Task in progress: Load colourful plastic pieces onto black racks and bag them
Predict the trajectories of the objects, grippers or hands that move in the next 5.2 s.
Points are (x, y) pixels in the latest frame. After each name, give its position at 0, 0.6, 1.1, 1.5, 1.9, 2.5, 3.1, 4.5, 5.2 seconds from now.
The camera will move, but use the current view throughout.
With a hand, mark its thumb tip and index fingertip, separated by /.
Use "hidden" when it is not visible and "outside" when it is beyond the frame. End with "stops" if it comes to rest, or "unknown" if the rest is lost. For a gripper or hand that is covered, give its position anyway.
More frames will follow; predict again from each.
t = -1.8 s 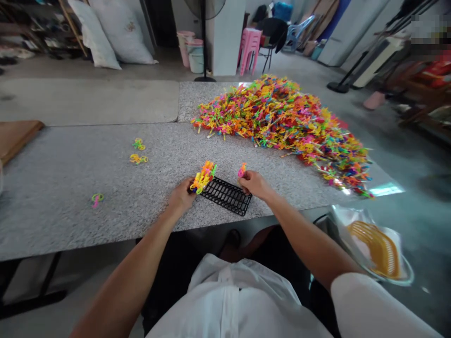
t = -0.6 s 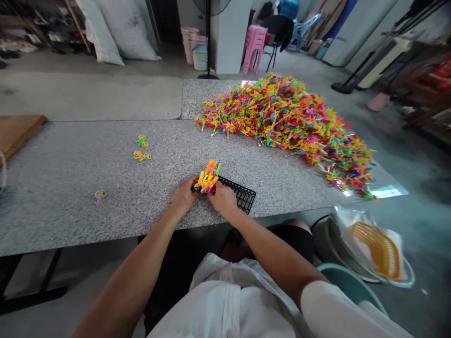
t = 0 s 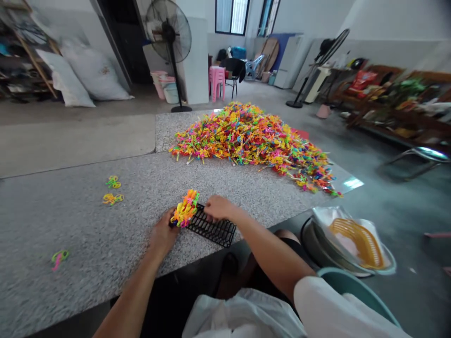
yellow looped plastic piece: (113, 199) (113, 199) (113, 199) (113, 199) (113, 199) (117, 199) (164, 226) (186, 261) (210, 210)
left hand: (177, 223)/(178, 208) (177, 223)/(177, 208) (177, 223)/(177, 208) (166, 218)/(167, 206) (155, 211)/(158, 209) (125, 198)/(118, 201) (162, 227)/(162, 226) (190, 262)/(186, 260) (171, 233)/(167, 231)
right hand: (207, 205)/(207, 209) (233, 165)/(235, 163) (233, 201)/(229, 198) (229, 200)/(229, 201) (234, 182)/(235, 181) (215, 203)/(220, 202) (185, 222)/(187, 221) (192, 261)/(198, 259) (203, 223)/(207, 226)

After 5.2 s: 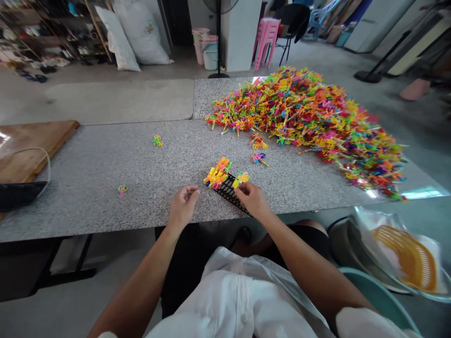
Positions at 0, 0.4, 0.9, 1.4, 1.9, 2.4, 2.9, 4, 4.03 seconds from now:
yellow looped plastic piece: (242, 179) (220, 183) (219, 184) (249, 165) (234, 166) hidden hidden hidden hidden
pink and blue plastic piece: (259, 159) (259, 159) (259, 159) (259, 159) (259, 159) (259, 156) (251, 176) (216, 191) (216, 191)
left hand: (203, 191)/(199, 190) (208, 191)/(209, 183) (208, 189)/(209, 187) (207, 186)/(205, 186) (208, 187)/(205, 187) (207, 187)/(206, 185) (210, 188)/(208, 187) stops
right hand: (231, 191)/(235, 194) (222, 190)/(222, 191) (223, 192)/(223, 189) (237, 176)/(236, 178) (231, 176)/(230, 176) (251, 165)/(250, 167) (241, 182)/(238, 184) (228, 192)/(228, 193) (231, 191)/(230, 192)

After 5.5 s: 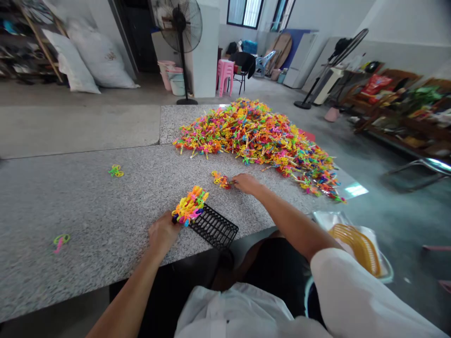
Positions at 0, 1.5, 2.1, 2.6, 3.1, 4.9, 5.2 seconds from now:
small bunch of colourful plastic pieces: hidden hidden (238, 156) (228, 185) (228, 183) (234, 179) (234, 179)
right hand: (236, 184)/(233, 184) (239, 169)/(240, 168) (240, 165)/(246, 155) (237, 182)/(236, 184) (239, 192)/(231, 189) (201, 225)/(204, 225) unknown

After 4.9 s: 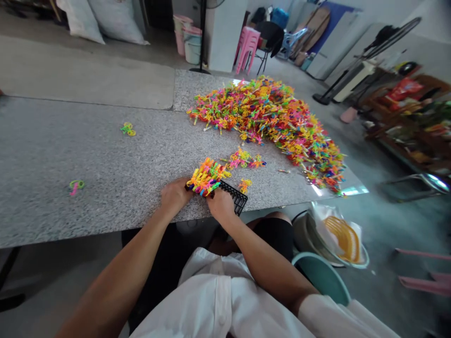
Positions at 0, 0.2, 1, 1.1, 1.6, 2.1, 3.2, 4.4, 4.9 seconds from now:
black plastic rack: (221, 192) (213, 191) (208, 193) (207, 192) (208, 192) (214, 196) (214, 198) (210, 199) (214, 197)
yellow plastic piece with blue tip: (225, 174) (225, 174) (222, 171) (220, 172) (227, 168) (213, 175) (207, 174) (206, 171) (213, 170)
left hand: (192, 189)/(191, 185) (190, 186)/(187, 183) (181, 183)/(182, 181) (180, 182)/(182, 180) (177, 182)/(178, 173) (207, 182)/(205, 164) (209, 179)/(205, 163) (210, 183)/(205, 164) (216, 183)/(212, 167)

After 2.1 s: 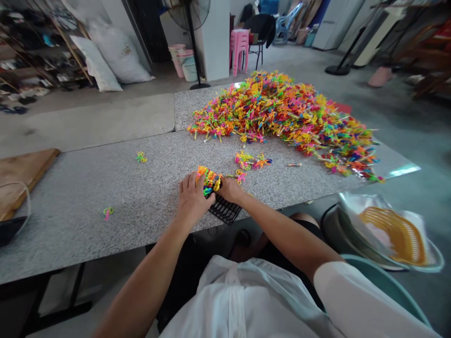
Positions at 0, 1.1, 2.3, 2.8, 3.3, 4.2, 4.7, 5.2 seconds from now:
left hand: (210, 192)/(205, 175) (212, 189)/(205, 175) (213, 192)/(206, 175) (217, 192)/(211, 177) (217, 188)/(215, 184) (208, 192)/(205, 176) stops
right hand: (214, 188)/(215, 185) (213, 189)/(214, 189) (211, 190)/(211, 188) (215, 190)/(216, 188) (217, 202)/(217, 205) (216, 187)/(215, 189) stops

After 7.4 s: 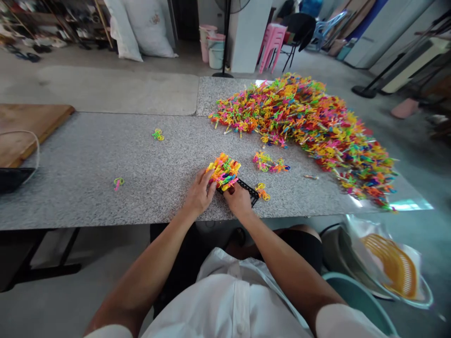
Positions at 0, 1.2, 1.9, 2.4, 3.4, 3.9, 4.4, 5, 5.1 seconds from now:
yellow, green and pink plastic piece: (261, 164) (260, 158) (258, 158) (244, 172) (241, 171) stops
left hand: (214, 184)/(214, 170) (204, 179)/(202, 164) (205, 178)/(206, 166) (205, 178)/(207, 167) (231, 177)/(233, 164) (233, 178)/(235, 164) (233, 178)/(236, 164) (237, 178)/(235, 163) (237, 177)/(235, 164)
right hand: (226, 190)/(226, 188) (255, 170)/(257, 169) (249, 167)/(250, 169) (238, 178)/(237, 180) (235, 178)/(235, 178) stops

